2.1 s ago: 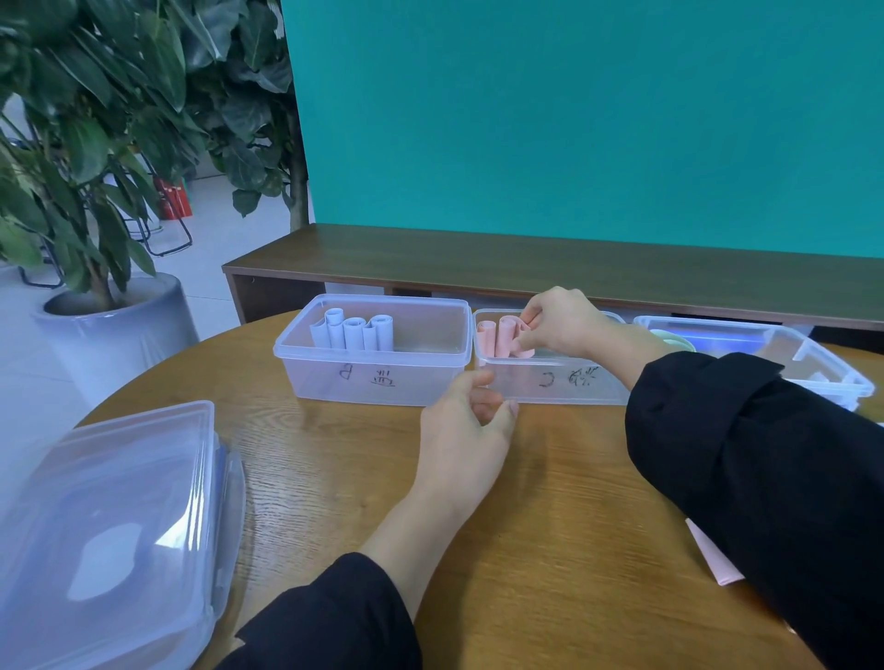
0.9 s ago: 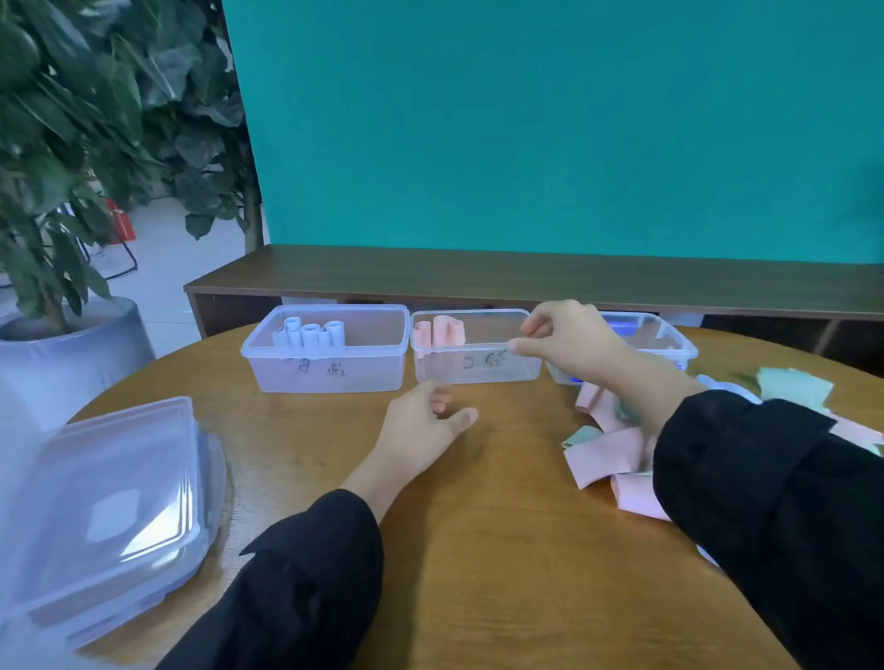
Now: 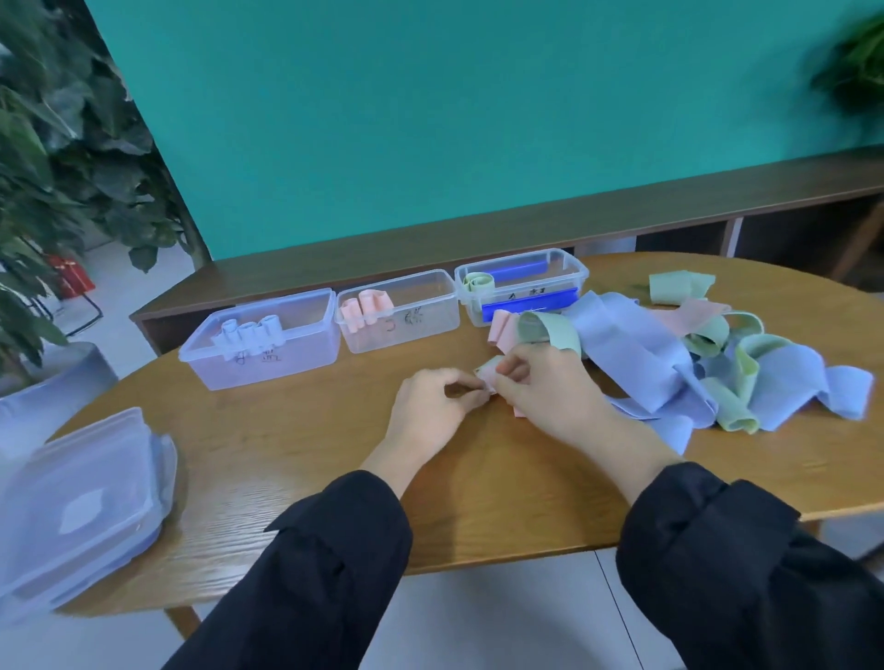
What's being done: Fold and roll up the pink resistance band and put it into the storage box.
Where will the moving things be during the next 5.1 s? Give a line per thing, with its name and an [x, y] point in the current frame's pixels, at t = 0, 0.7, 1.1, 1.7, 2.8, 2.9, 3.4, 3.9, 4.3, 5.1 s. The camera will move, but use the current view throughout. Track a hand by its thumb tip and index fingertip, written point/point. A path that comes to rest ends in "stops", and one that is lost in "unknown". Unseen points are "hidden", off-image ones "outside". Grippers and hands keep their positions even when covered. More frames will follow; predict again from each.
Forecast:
pink resistance band: [492, 376] [409, 392] [353, 399] [306, 381] [397, 405] [396, 406] [395, 396] [409, 388] [367, 361] [384, 397]
left hand: [490, 393]/[488, 385] [368, 420]/[364, 417] [288, 402]/[261, 380] [239, 349]/[220, 322] [397, 424]/[417, 397] [393, 423]/[417, 395] [364, 486]/[384, 438] [330, 500]/[336, 481] [237, 427]/[235, 425] [265, 468]/[258, 457]
right hand: [493, 374]/[500, 376] [439, 391]/[437, 387] [373, 389]/[368, 385] [269, 330]/[263, 325] [355, 274]/[360, 281] [357, 274]/[358, 277] [419, 268]/[418, 261] [466, 257]/[470, 253] [468, 299]/[471, 290] [435, 332]/[443, 319]

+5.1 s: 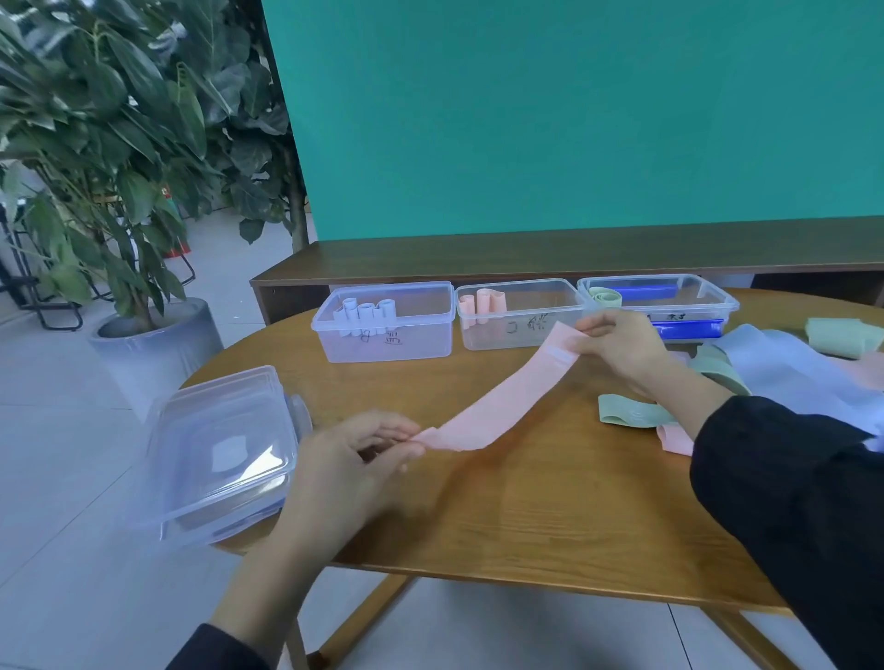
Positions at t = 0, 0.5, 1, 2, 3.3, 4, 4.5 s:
pink resistance band: [511, 399] [531, 439] [538, 453] [534, 455] [536, 459] [533, 452] [536, 450]
left hand: [417, 448]/[419, 436] [567, 530]/[570, 514] [533, 549]/[537, 534] [549, 565]/[553, 547] [522, 544]/[533, 547] [533, 526]/[533, 530] [532, 531]/[542, 523]
right hand: [570, 342]/[578, 330] [531, 348]/[533, 326] [557, 450]/[550, 450] [567, 541]/[563, 540] [573, 562]/[559, 561] [552, 531]/[567, 525] [552, 519]/[560, 511]

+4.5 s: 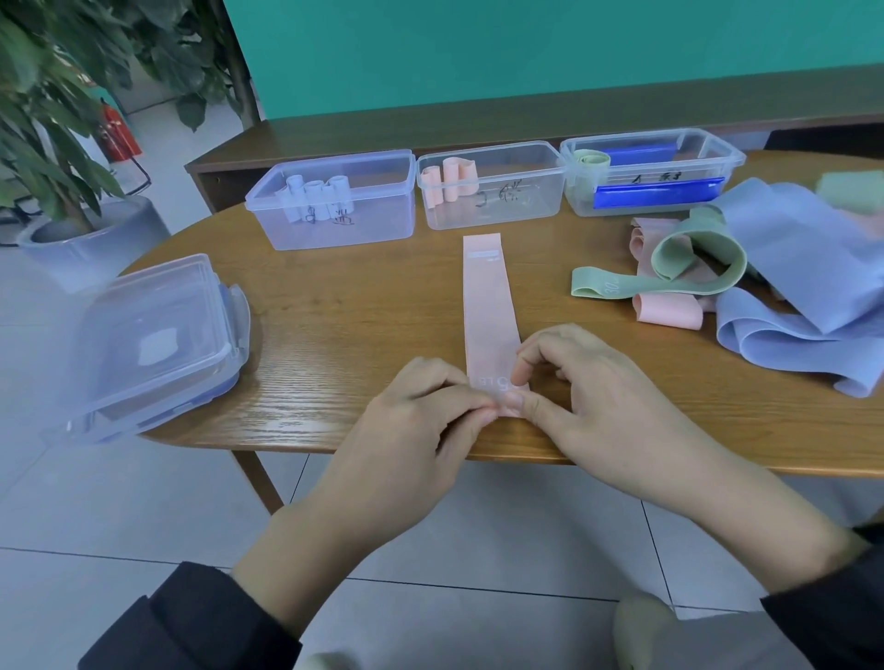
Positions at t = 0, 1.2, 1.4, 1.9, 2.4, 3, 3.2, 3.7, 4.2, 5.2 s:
pink resistance band: [490, 322] [487, 315] [488, 314] [486, 306] [485, 302] [484, 296] [485, 295] [484, 290] [482, 286] [484, 277]
left hand: [484, 405]/[495, 397] [477, 415]/[473, 371] [454, 400]/[457, 358] [477, 406]/[489, 372] [477, 385]/[497, 361] [450, 382]/[491, 353] [442, 369]/[480, 339] [435, 358]/[484, 332] [428, 353]/[481, 322] [470, 322]/[484, 313]
right hand: [506, 393]/[515, 384] [517, 408]/[507, 379] [515, 403]/[506, 377] [517, 397]/[502, 366] [513, 390]/[489, 351] [511, 382]/[489, 346] [508, 376]/[488, 333] [505, 364]/[488, 325] [494, 355]/[487, 306] [491, 346]/[488, 294]

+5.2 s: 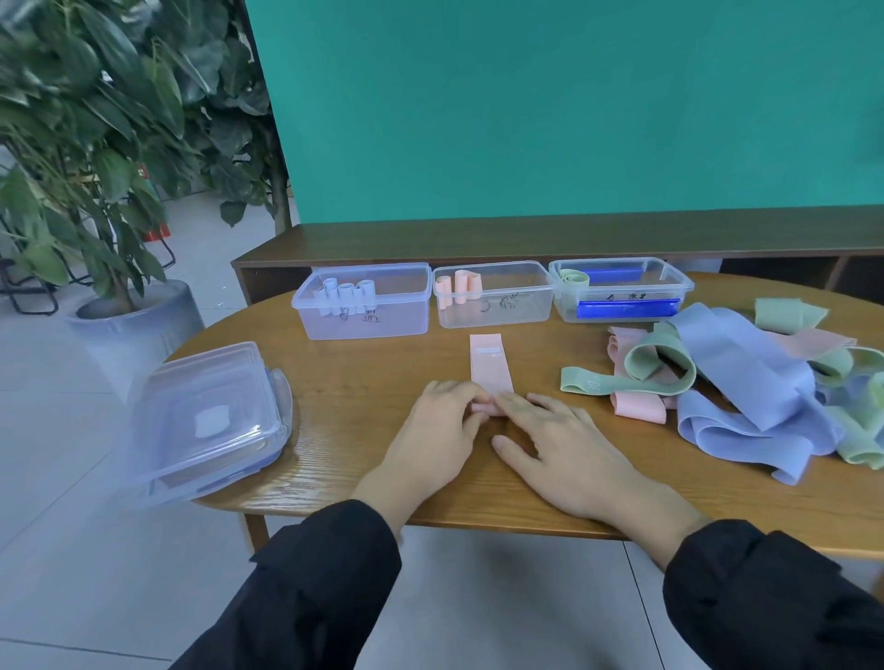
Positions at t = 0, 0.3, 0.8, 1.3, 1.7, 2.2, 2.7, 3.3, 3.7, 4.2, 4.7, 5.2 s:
pink resistance band: [490, 374] [485, 387] [483, 407] [482, 422] [484, 429] [484, 429] [484, 428] [483, 424] [485, 423] [485, 417] [486, 412] [490, 409]
left hand: [478, 410]/[489, 403] [468, 418]/[479, 413] [472, 445]/[490, 432] [462, 461]/[481, 450] [463, 473]/[482, 462] [463, 473]/[479, 460] [448, 468]/[489, 448] [472, 461]/[488, 444] [454, 453]/[487, 440] [471, 438]/[477, 427] [466, 433]/[465, 433] [463, 416]/[468, 425]
right hand: [496, 432]/[493, 387] [514, 416]/[492, 395] [488, 408]/[479, 388] [468, 399]/[469, 360] [470, 382]/[476, 348] [480, 390]/[478, 388] [475, 390]/[473, 380] [475, 390]/[473, 379] [473, 392]/[474, 382] [473, 390]/[474, 381] [482, 380]/[481, 376] [490, 373]/[481, 372]

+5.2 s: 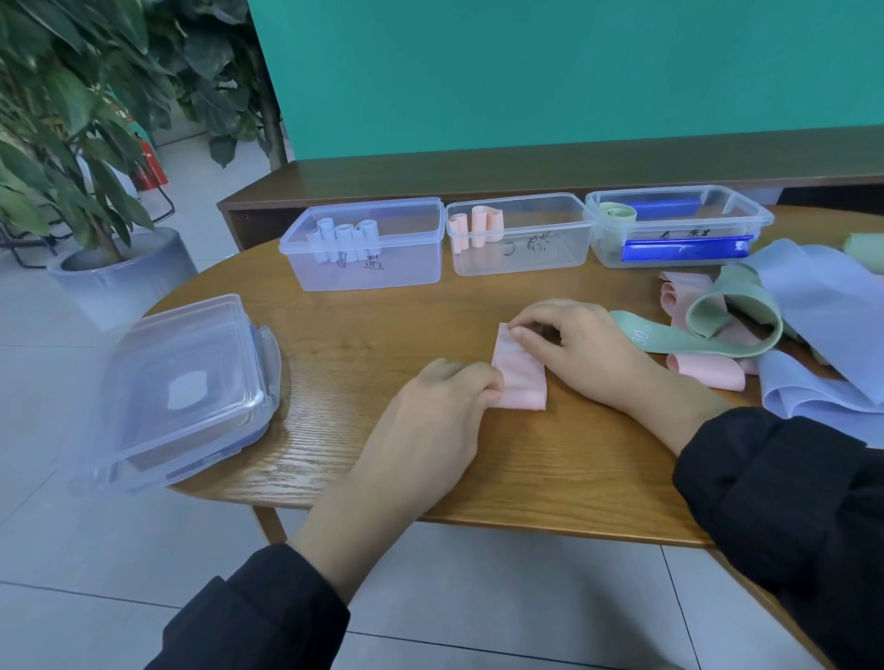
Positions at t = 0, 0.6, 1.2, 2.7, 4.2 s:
pink resistance band: [519, 374] [522, 374] [519, 371] [510, 377] [507, 349]
left hand: [487, 384]/[493, 395] [503, 400]/[493, 405] [498, 424]/[517, 395] [499, 397]/[522, 378] [499, 346]/[497, 339]
right hand: [518, 329]/[507, 329] [520, 333]/[511, 329] [519, 316]/[511, 309] [500, 333]/[485, 336] [499, 331]/[487, 330]

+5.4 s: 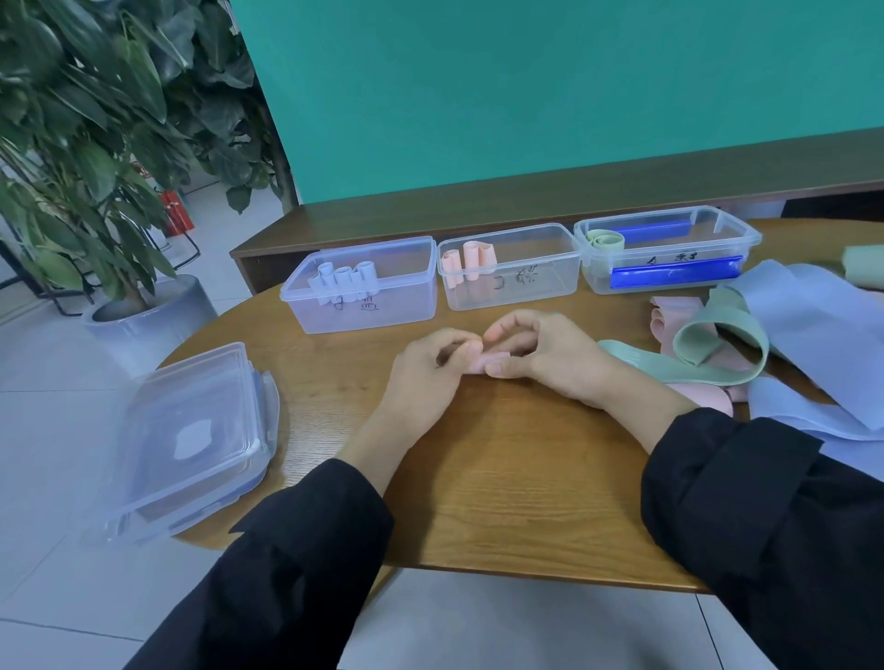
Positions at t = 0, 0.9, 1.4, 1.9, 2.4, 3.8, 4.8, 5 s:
pink resistance band: [485, 362] [478, 335] [479, 338] [470, 322] [489, 236] [492, 257] stops
left hand: [477, 344]/[487, 346] [472, 347]/[468, 325] [459, 319]/[484, 330] [462, 331]/[457, 318] [446, 306]/[438, 299] [478, 328]/[480, 321] stops
right hand: [488, 370]/[488, 342] [474, 348]/[482, 316] [487, 340]/[470, 319] [472, 311]/[477, 309] [499, 215]/[504, 213] [494, 241]/[493, 239] stops

